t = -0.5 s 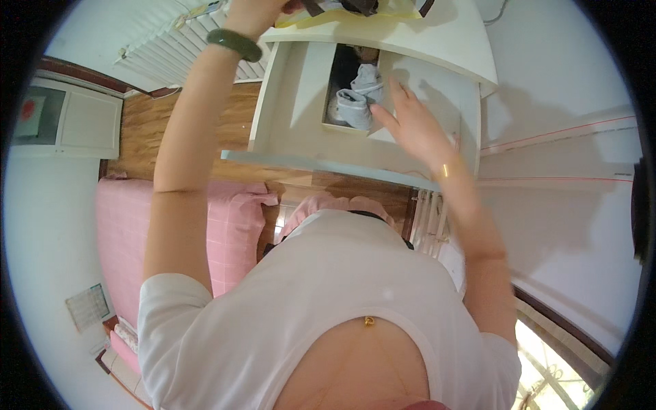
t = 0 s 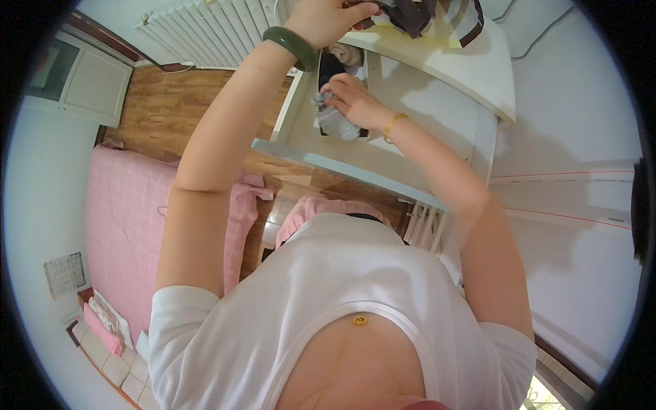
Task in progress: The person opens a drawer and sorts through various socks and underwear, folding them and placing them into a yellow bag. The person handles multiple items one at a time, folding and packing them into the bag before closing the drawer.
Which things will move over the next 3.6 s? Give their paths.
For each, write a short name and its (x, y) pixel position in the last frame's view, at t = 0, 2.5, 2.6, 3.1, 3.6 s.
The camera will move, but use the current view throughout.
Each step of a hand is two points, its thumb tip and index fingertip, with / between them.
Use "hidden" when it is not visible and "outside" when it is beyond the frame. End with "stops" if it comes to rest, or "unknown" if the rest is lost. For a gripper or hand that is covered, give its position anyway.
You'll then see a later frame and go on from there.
yellow tote bag with dark handles: (420, 20) hidden (135, 167) (261, 140) (249, 136)
white drawer with pale blue front: (364, 172) (387, 91) (392, 93) stops
right hand: (330, 100)/(327, 88) (402, 97)/(406, 95) (404, 89)/(409, 86) (383, 122)/(382, 123) (394, 134)/(398, 127)

